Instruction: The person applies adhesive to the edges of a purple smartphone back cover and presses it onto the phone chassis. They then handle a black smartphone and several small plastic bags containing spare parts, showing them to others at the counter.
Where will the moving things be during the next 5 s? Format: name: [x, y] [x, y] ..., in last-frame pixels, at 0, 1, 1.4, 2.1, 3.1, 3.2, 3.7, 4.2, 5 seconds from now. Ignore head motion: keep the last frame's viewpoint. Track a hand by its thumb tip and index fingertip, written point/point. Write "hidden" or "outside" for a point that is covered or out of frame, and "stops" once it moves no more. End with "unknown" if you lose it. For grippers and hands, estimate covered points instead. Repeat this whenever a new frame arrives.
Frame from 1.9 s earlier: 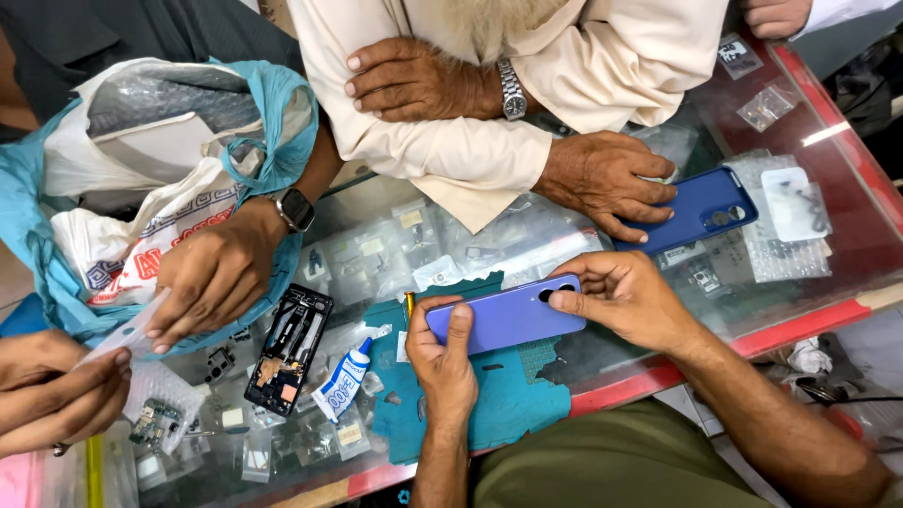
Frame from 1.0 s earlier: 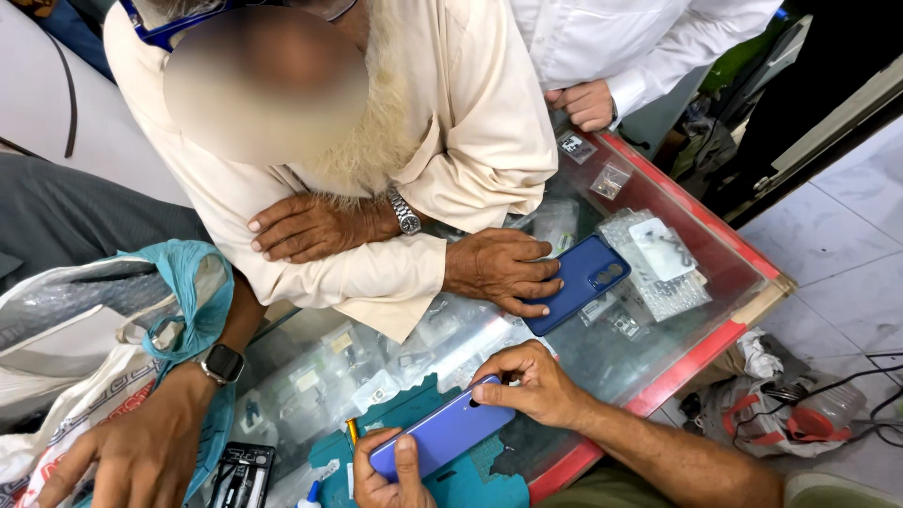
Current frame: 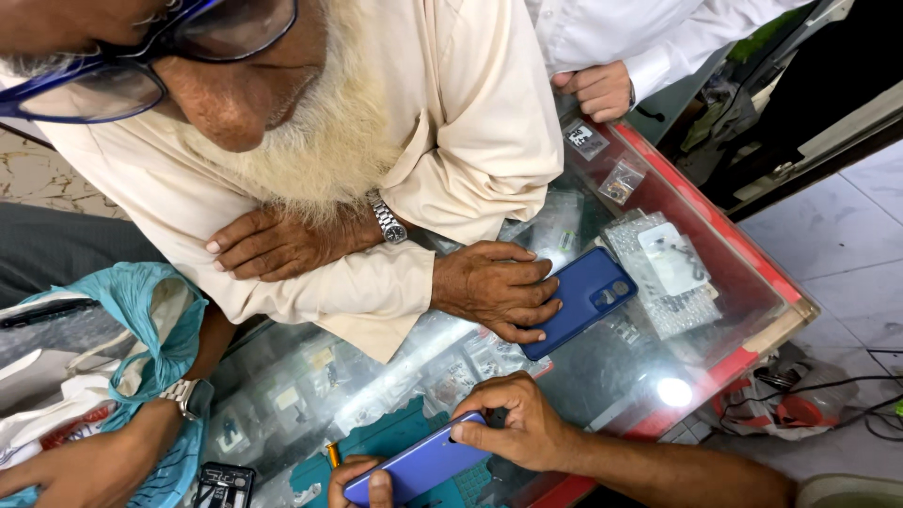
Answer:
purple smartphone: [419, 464] [403, 460] [422, 475] [385, 475] [383, 469] [386, 479] [402, 489] [395, 507] outside
left hand: [382, 469]/[372, 466] [357, 481]/[354, 479] [395, 485]/[391, 470] [353, 493]/[357, 484] [383, 489]/[356, 464] [375, 481]/[351, 458] [373, 503]/[350, 486] outside outside
right hand: [456, 434]/[457, 427] [425, 426]/[425, 420] [414, 431]/[412, 426] [393, 411]/[381, 403] [398, 442]/[381, 418] [401, 453]/[377, 429] [429, 484]/[413, 460] [448, 476]/[438, 455] [434, 499]/[429, 478]

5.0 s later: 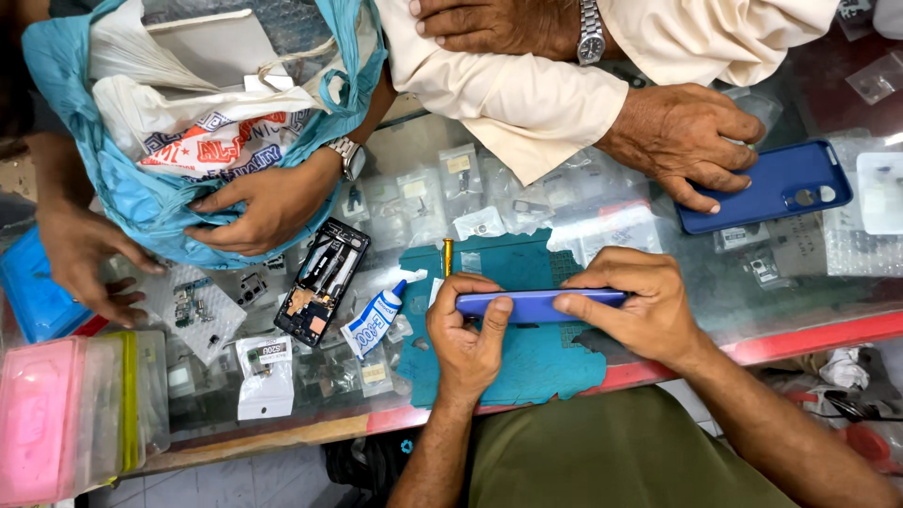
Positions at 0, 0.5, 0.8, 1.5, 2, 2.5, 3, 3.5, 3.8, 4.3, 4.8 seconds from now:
left hand: [509, 296]/[492, 289] [514, 304]/[492, 297] [512, 306]/[490, 301] [503, 289]/[488, 285] [501, 284]/[493, 279] [493, 281]/[493, 276] [487, 284]/[491, 281] [481, 299]/[485, 292] [480, 305]/[481, 301] stops
right hand: [566, 304]/[567, 285] [553, 305]/[588, 302] [592, 302]/[583, 294] [602, 287]/[582, 273] [525, 286]/[575, 273] [522, 285]/[556, 276] [591, 279]/[586, 261] [608, 299]/[605, 277] [605, 304]/[600, 293] [608, 307]/[606, 300] [607, 309]/[606, 300]

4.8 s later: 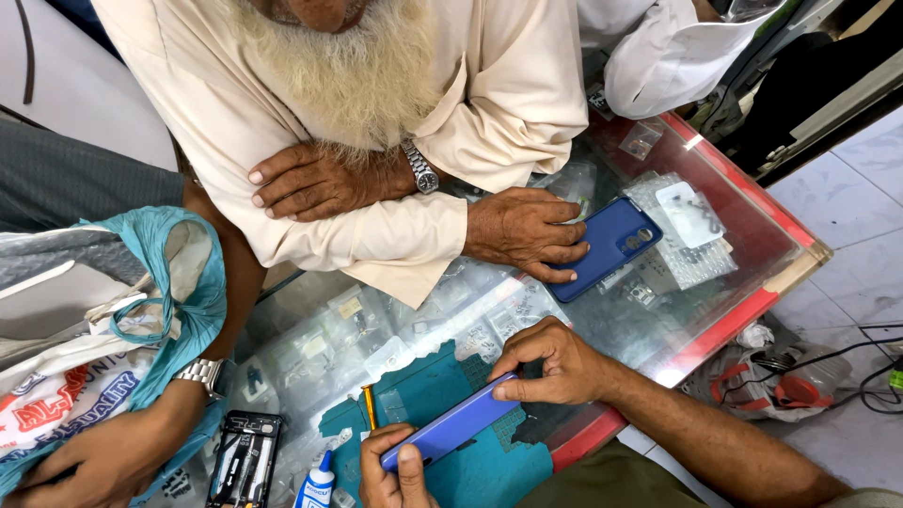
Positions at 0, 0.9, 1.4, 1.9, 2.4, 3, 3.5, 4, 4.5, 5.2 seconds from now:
right hand: [498, 395]/[497, 386] [497, 394]/[493, 386] [497, 394]/[495, 385] [498, 394]/[497, 384] [499, 391]/[519, 258] [500, 391]/[522, 258] [497, 390]/[481, 358] [498, 395]/[478, 351] [495, 411]/[480, 377] [494, 403]/[490, 380]

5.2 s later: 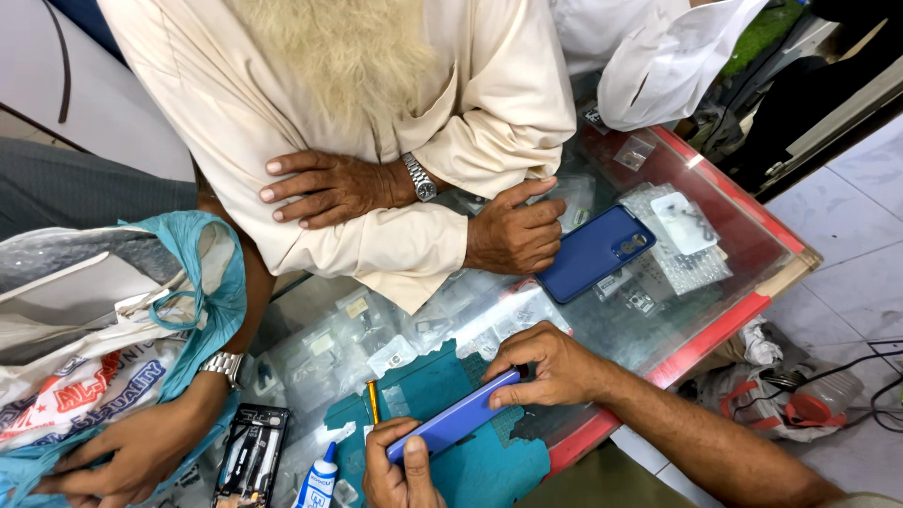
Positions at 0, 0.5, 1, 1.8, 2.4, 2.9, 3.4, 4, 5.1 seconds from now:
left hand: [411, 433]/[411, 427] [388, 436]/[395, 427] [398, 436]/[396, 429] [399, 435]/[395, 429] [401, 439]/[395, 432] [399, 433]/[396, 429] [395, 432]/[394, 425] [395, 434]/[395, 426] [405, 440]/[399, 436]
right hand: [495, 406]/[491, 384] [510, 370]/[489, 348] [495, 385]/[484, 369] [530, 342]/[542, 296] [500, 372]/[487, 320] [515, 356]/[546, 262] [489, 377]/[478, 358] [488, 380]/[477, 356] [483, 400]/[488, 371]

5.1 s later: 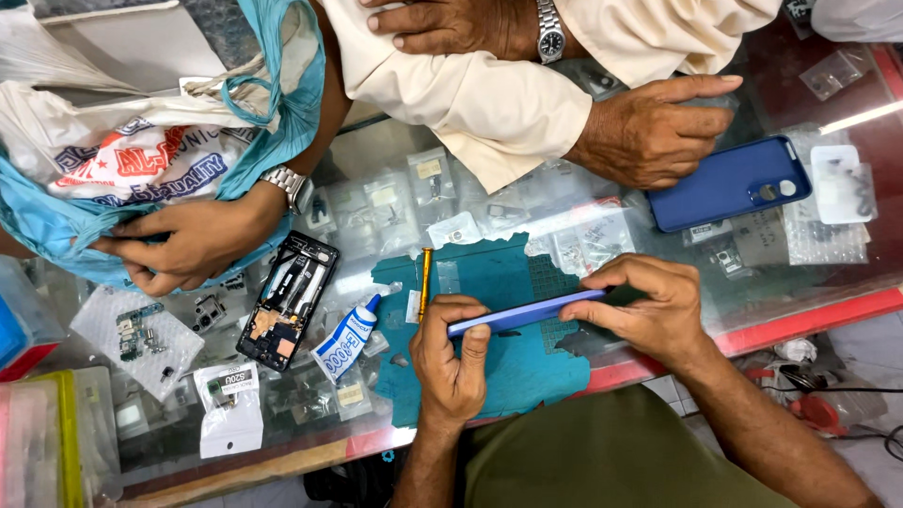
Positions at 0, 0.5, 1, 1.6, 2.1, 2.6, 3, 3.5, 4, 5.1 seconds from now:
purple smartphone: [526, 312] [515, 320] [517, 319] [518, 325] [520, 333] [515, 320] [515, 315] [514, 314] [513, 315] [579, 289]
left hand: [486, 322]/[475, 315] [492, 325]/[480, 318] [488, 324]/[477, 317] [486, 327]/[479, 320] [489, 331]/[478, 324] [486, 323]/[475, 314] [491, 319]/[473, 308] [480, 310]/[470, 299] [460, 301]/[467, 294] [518, 309]/[507, 265]
right hand: [569, 311]/[586, 284] [580, 304]/[589, 304] [585, 316]/[590, 307] [526, 325]/[544, 315] [540, 341]/[541, 325] [530, 321]/[539, 317] [505, 316]/[547, 307] [509, 308]/[526, 296] [513, 295]/[519, 287] [630, 290]/[616, 263]

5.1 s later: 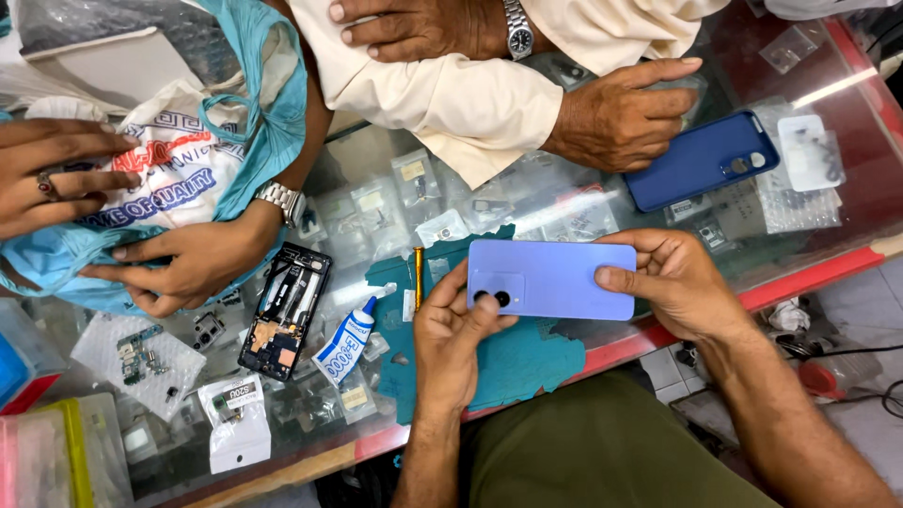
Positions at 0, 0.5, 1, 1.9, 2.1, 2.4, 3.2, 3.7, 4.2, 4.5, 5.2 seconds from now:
purple smartphone: [552, 279] [546, 280] [515, 268] [505, 281] [488, 291] [468, 306] [490, 311] [488, 313] [489, 316] [504, 312] [528, 309]
left hand: [492, 303]/[480, 261] [475, 300]/[478, 263] [500, 307]/[489, 280] [466, 323]/[461, 307] [435, 316]/[421, 296] [409, 321]/[411, 308] [435, 310]/[438, 303] [438, 316]/[439, 309] [439, 318]/[443, 310] [450, 315]/[459, 299] [480, 314]/[476, 292]
right hand: [601, 277]/[588, 252] [596, 280]/[586, 251] [552, 301]/[548, 251] [532, 266]/[539, 198] [534, 273]/[534, 228] [541, 272]/[536, 260] [509, 302]/[514, 288] [480, 312]/[517, 291] [491, 316]/[525, 295] [499, 305]/[530, 284] [494, 231]/[515, 238]

